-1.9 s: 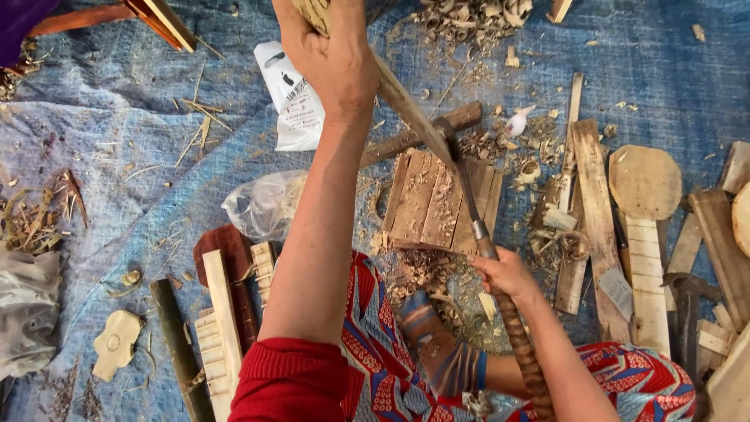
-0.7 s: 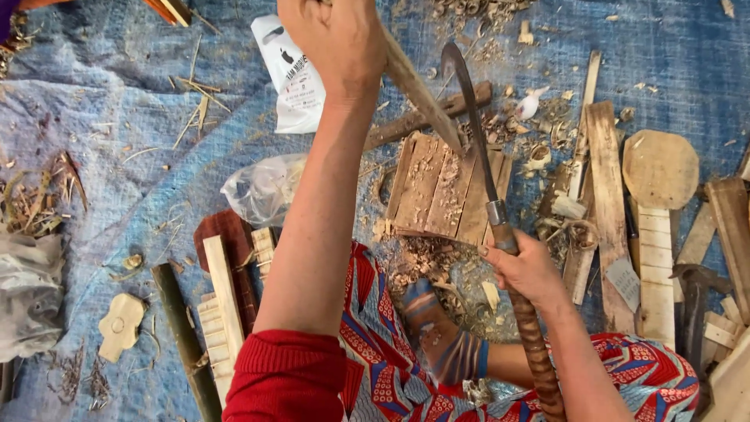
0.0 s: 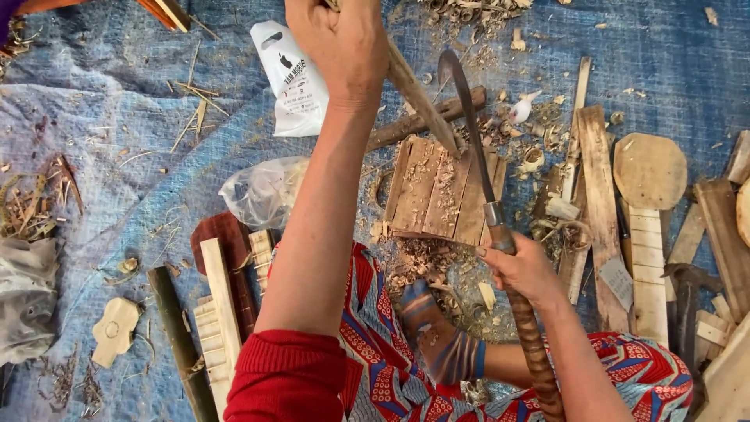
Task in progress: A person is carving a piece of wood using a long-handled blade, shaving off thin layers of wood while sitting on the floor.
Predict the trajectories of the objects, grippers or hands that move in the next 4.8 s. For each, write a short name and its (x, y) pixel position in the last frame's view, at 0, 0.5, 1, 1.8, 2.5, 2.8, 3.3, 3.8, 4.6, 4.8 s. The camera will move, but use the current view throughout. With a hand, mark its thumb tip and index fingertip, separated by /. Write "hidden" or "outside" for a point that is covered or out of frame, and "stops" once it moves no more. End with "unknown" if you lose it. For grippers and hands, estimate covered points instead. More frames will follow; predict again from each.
long-handled hooked blade: (493, 215) (482, 220) (481, 221) (484, 220) (489, 220) (479, 227) (487, 219) (489, 214) (479, 224) (481, 221)

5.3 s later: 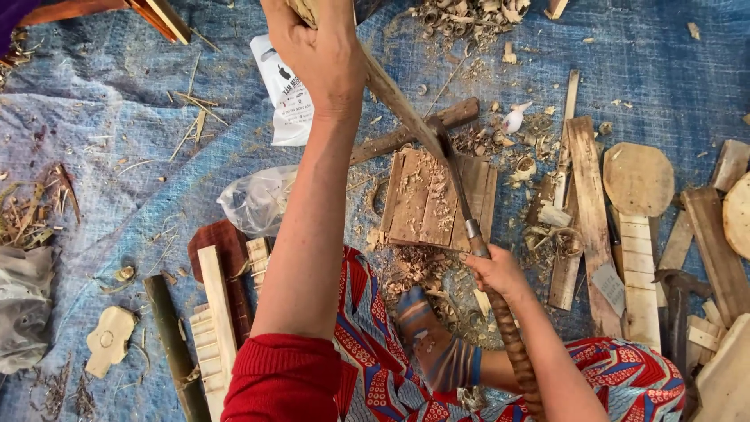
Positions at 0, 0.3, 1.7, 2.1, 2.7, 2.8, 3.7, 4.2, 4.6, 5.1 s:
long-handled hooked blade: (473, 229) (474, 228) (473, 229) (482, 220) (484, 217) (487, 222) (475, 232) (488, 221) (471, 231) (476, 234)
left hand: outside outside outside outside outside/(338, 5) outside/(337, 11) outside outside outside outside

